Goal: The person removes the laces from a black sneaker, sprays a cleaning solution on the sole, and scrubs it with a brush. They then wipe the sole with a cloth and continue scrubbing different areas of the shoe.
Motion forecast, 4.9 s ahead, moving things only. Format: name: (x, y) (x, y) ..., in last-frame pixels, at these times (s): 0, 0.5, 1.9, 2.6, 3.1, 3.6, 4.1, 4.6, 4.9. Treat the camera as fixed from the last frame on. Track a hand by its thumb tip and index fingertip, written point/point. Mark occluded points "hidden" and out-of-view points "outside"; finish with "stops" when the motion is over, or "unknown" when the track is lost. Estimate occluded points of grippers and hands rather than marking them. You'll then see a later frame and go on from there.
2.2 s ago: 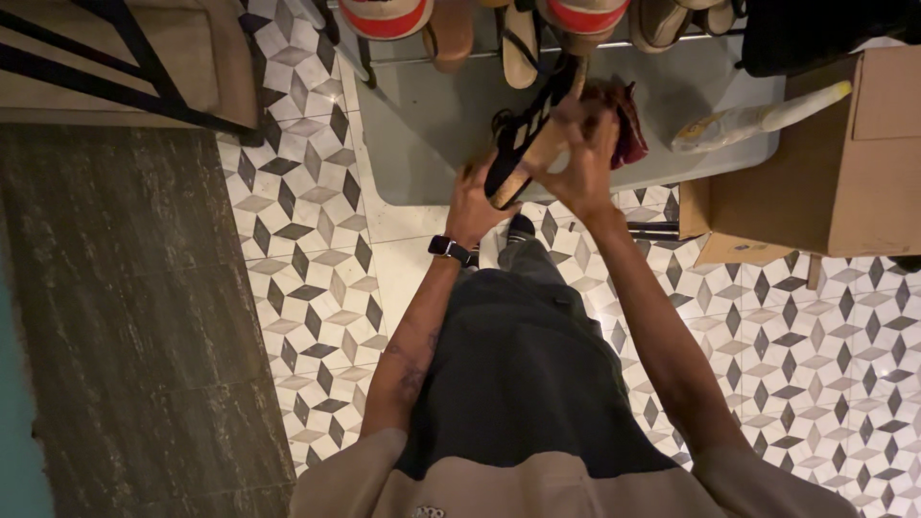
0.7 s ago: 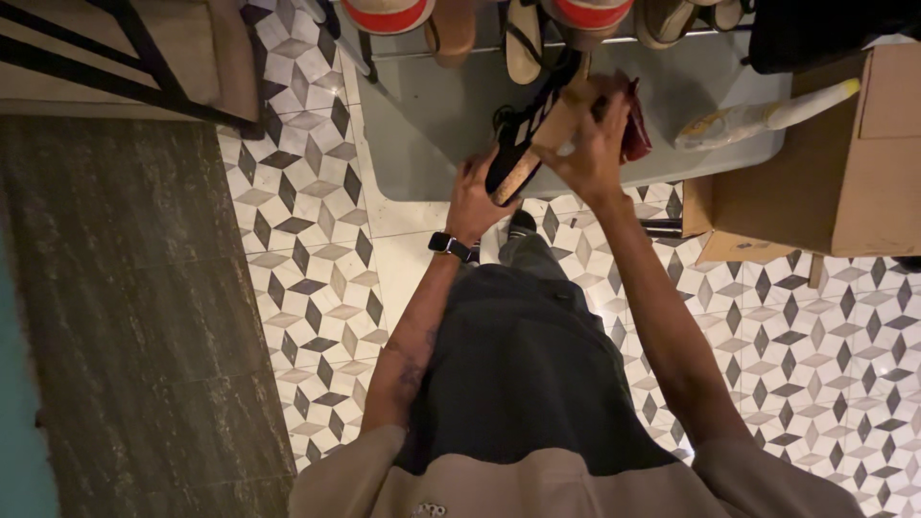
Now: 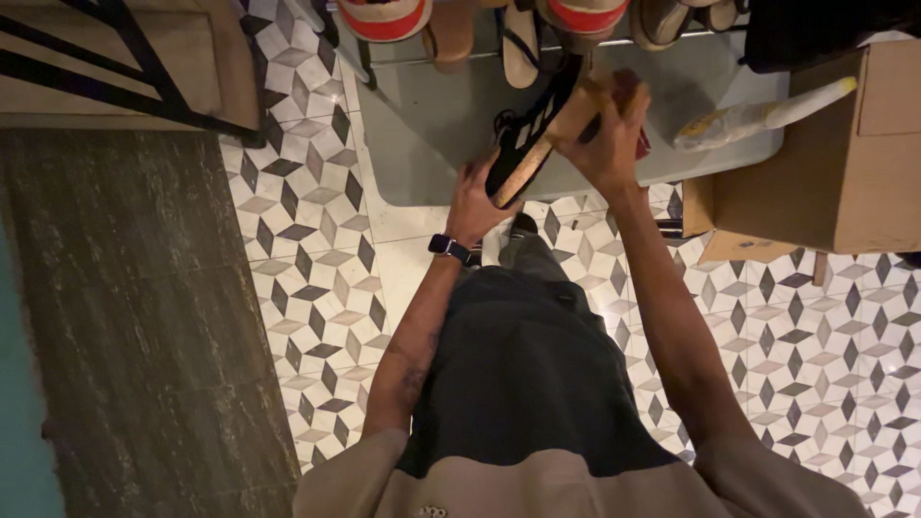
wooden scrub brush: (574, 114) (545, 154) (588, 110) (612, 88) (579, 135) (562, 150) (605, 95) (590, 117) (598, 107)
right hand: (550, 137)/(589, 79) (532, 194)/(550, 131) (566, 143)/(595, 81) (587, 114)/(622, 59) (563, 174)/(581, 107) (549, 185)/(565, 123) (579, 121)/(622, 59) (572, 149)/(601, 82) (575, 144)/(615, 77)

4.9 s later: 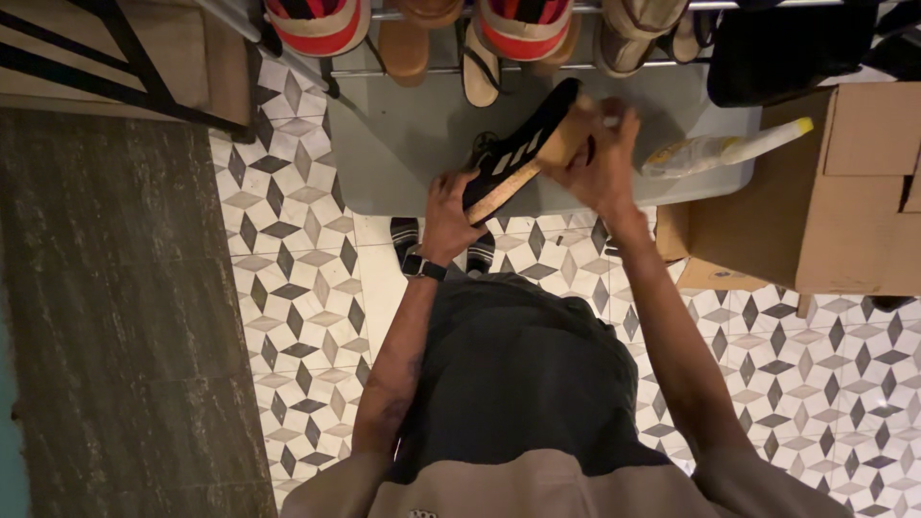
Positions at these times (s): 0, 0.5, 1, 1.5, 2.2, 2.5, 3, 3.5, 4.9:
black sneaker with white stripes: (518, 152) (520, 151) (518, 150) (519, 149) (525, 139) (529, 138) (530, 140) (526, 141) (536, 138)
wooden scrub brush: (566, 137) (576, 127) (530, 181) (540, 155) (517, 177) (515, 180) (500, 197) (557, 141) (519, 183)
left hand: (486, 227)/(476, 172) (487, 225)/(475, 170) (485, 224)/(475, 172) (485, 224)/(475, 172) (497, 214)/(482, 170) (500, 222)/(483, 171) (506, 223)/(482, 165) (499, 222)/(487, 164) (501, 215)/(491, 159)
right hand: (543, 170)/(581, 109) (549, 159)/(615, 97) (514, 214)/(530, 156) (516, 184)/(545, 133) (495, 205)/(525, 147) (497, 214)/(522, 157) (480, 231)/(498, 172) (527, 167)/(566, 116) (499, 211)/(530, 154)

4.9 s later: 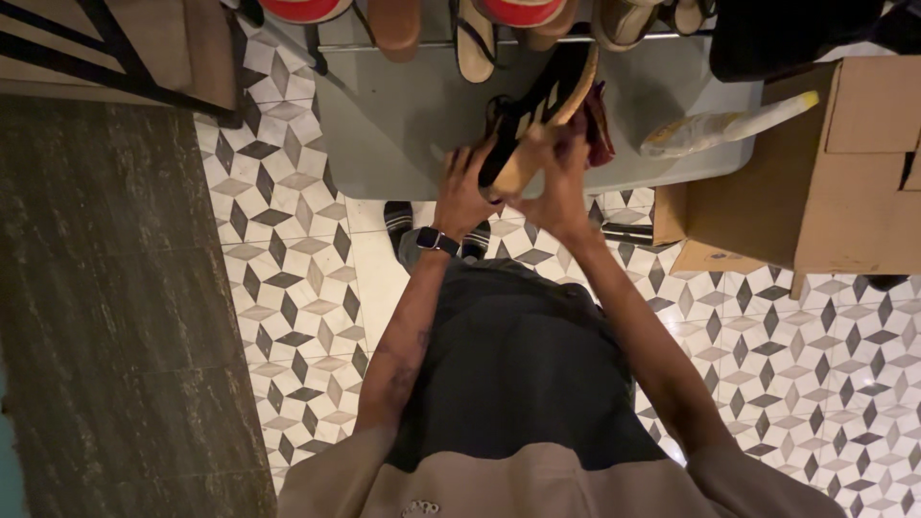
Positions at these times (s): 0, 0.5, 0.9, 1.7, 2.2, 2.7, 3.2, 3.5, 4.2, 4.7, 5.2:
wooden scrub brush: (520, 164) (552, 138) (499, 191) (514, 167) (496, 195) (511, 168) (544, 139) (496, 200) (505, 185) (494, 202) (534, 153)
left hand: (501, 198)/(490, 139) (504, 203)/(497, 136) (492, 187)/(492, 132) (502, 197)/(493, 136) (499, 188)/(492, 131) (498, 194)/(493, 137) (505, 199)/(495, 138) (487, 182)/(488, 134) (494, 185)/(483, 135) (489, 177)/(484, 136) (499, 195)/(483, 137)
right hand: (499, 194)/(531, 134) (518, 173)/(556, 117) (484, 224)/(496, 168) (497, 203)/(526, 132) (484, 228)/(490, 173) (489, 201)/(514, 138) (519, 167)/(562, 109) (488, 234)/(490, 179) (492, 221)/(502, 161) (486, 238)/(487, 183) (512, 191)/(545, 129)

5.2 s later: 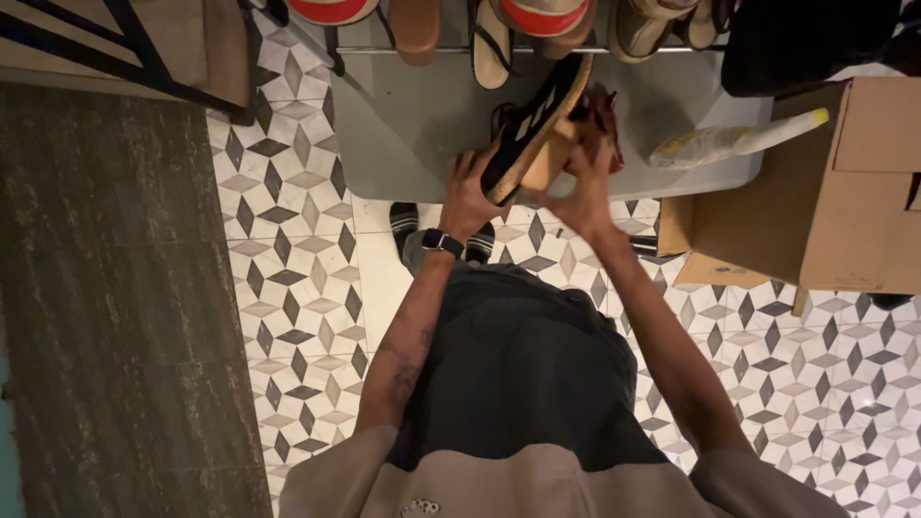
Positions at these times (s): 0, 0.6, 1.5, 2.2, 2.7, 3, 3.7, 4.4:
black sneaker with white stripes: (534, 125) (533, 128) (542, 119) (544, 117) (537, 129) (542, 134) (540, 134) (529, 143)
wooden scrub brush: (547, 158) (553, 135) (508, 199) (520, 174) (564, 135) (575, 136) (584, 127) (590, 128)
left hand: (509, 199)/(496, 140) (513, 199)/(498, 142) (493, 182)/(499, 139) (523, 201)/(507, 133) (511, 201)/(511, 146) (501, 203)/(515, 149) (499, 203)/(512, 152) (473, 192)/(501, 141)
right hand: (523, 195)/(558, 136) (528, 167)/(564, 115) (495, 230)/(499, 180) (509, 214)/(522, 153) (539, 164)/(569, 113) (553, 174)/(587, 114) (557, 152)/(605, 102) (558, 157)/(596, 105)

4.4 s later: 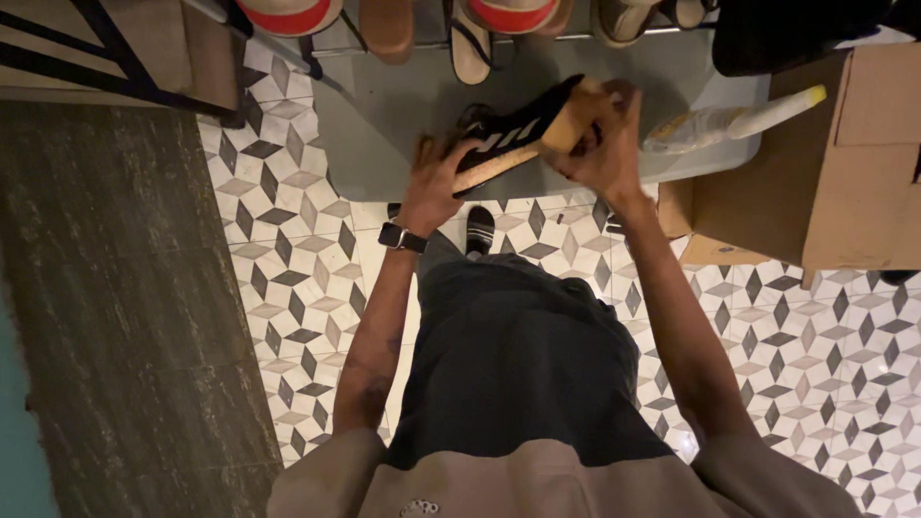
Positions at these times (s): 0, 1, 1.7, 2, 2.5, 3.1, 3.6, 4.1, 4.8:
wooden scrub brush: (571, 119) (590, 97) (599, 98) (567, 141) (577, 111) (586, 99) (597, 98) (575, 132) (571, 134)
right hand: (541, 152)/(576, 95) (563, 119)/(610, 67) (573, 114)/(616, 69) (550, 177)/(573, 117) (552, 134)/(586, 83) (565, 115)/(601, 72) (573, 111)/(612, 69) (553, 163)/(584, 109) (552, 167)/(583, 107)

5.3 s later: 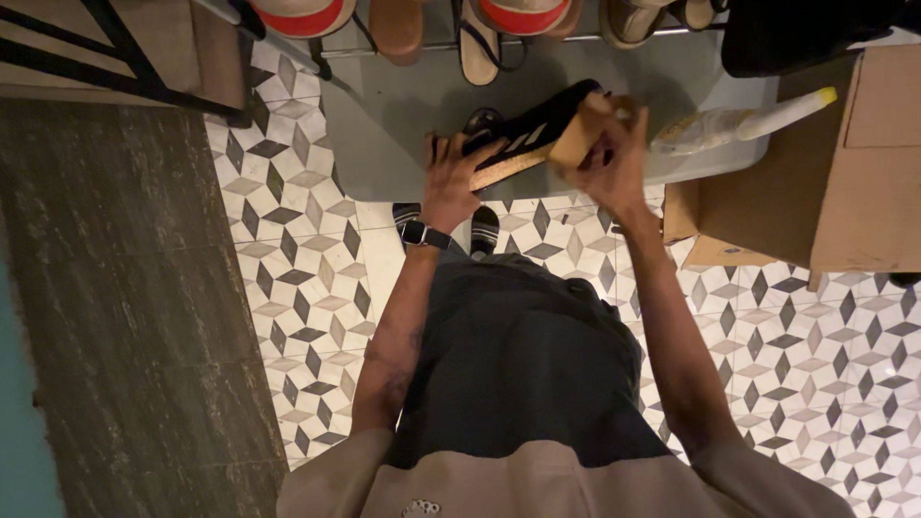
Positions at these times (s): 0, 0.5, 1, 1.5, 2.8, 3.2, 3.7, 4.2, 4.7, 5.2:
wooden scrub brush: (577, 137) (594, 113) (604, 98) (578, 133) (541, 154) (587, 126) (560, 135) (525, 161) (586, 123) (577, 124)
right hand: (560, 166)/(596, 109) (568, 138)/(614, 87) (581, 112)/(624, 66) (561, 166)/(585, 112) (518, 185)/(553, 125) (553, 139)/(620, 96) (529, 162)/(587, 106) (504, 190)/(534, 136) (556, 154)/(609, 98) (553, 158)/(596, 108)

